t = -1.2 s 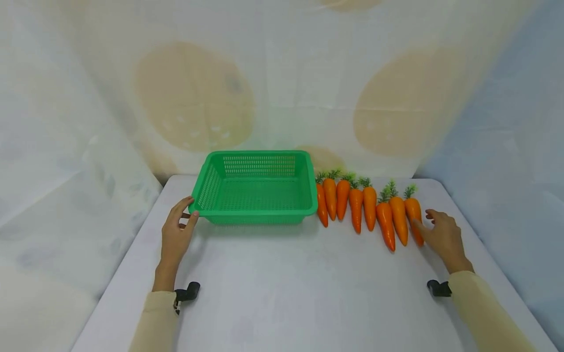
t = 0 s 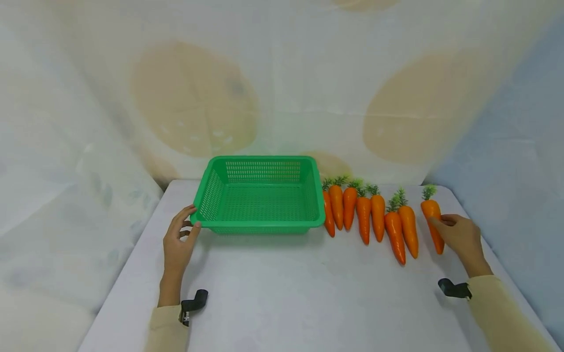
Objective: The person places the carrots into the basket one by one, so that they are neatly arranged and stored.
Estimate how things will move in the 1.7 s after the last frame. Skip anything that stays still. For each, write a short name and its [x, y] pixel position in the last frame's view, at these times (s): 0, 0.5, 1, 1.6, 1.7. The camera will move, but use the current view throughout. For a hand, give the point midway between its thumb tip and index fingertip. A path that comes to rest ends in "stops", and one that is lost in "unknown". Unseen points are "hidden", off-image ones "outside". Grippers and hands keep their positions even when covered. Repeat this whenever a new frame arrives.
orange toy carrot with green top: [434, 222] [426, 216] [394, 202] [357, 191] [353, 189]
right hand: [437, 219] [430, 213] [399, 200] [362, 188] [357, 187]

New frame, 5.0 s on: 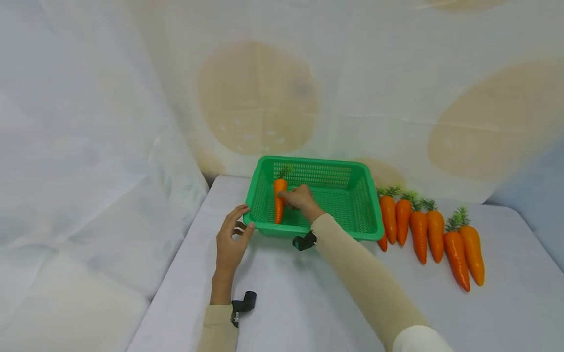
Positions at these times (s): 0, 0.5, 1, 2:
orange toy carrot with green top: [280, 198] [274, 202] [270, 204] [273, 206]
right hand: [284, 198] [278, 203] [279, 206] [315, 189]

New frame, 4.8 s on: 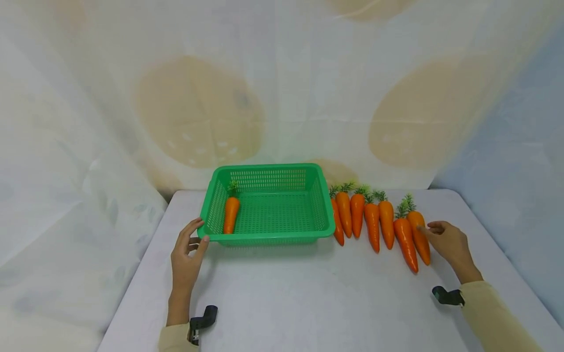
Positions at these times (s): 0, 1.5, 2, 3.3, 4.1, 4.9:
orange toy carrot with green top: [420, 235] [429, 229] [432, 226] [435, 218] [443, 212] [416, 205]
right hand: [426, 227] [434, 230] [438, 226] [441, 217] [449, 211] [423, 202]

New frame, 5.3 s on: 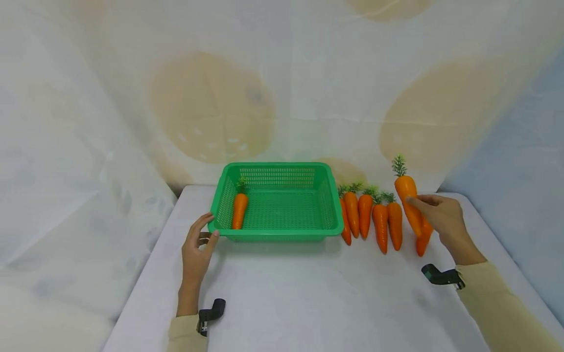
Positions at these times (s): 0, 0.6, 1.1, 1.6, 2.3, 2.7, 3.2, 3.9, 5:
orange toy carrot with green top: [410, 201] [382, 196] [359, 194] [340, 191] [312, 193] [300, 193] [283, 195] [269, 199] [257, 207]
right hand: [415, 198] [384, 191] [361, 190] [342, 188] [313, 190] [301, 190] [284, 193] [271, 198] [260, 207]

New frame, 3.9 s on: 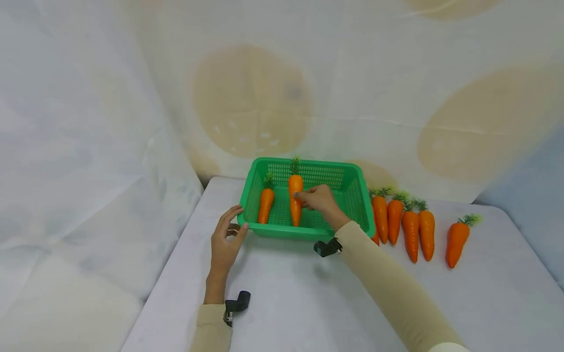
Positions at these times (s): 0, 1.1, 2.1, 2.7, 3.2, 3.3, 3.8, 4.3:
orange toy carrot with green top: [296, 197] [283, 203] stops
right hand: [299, 196] [286, 205] [290, 202] [320, 188] [356, 189] [363, 189] [391, 196] [424, 208]

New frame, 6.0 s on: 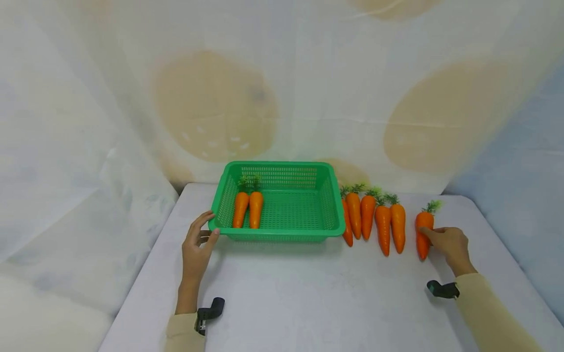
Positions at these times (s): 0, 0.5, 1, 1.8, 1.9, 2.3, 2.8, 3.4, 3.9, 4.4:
dark orange toy carrot with green top: [424, 233] [424, 229] [416, 222] [389, 209] [385, 207] [362, 201] [336, 197] [314, 195] [300, 196] [288, 197]
right hand: [431, 234] [430, 227] [423, 220] [395, 205] [390, 203] [366, 197] [339, 194] [317, 191] [303, 193] [292, 194]

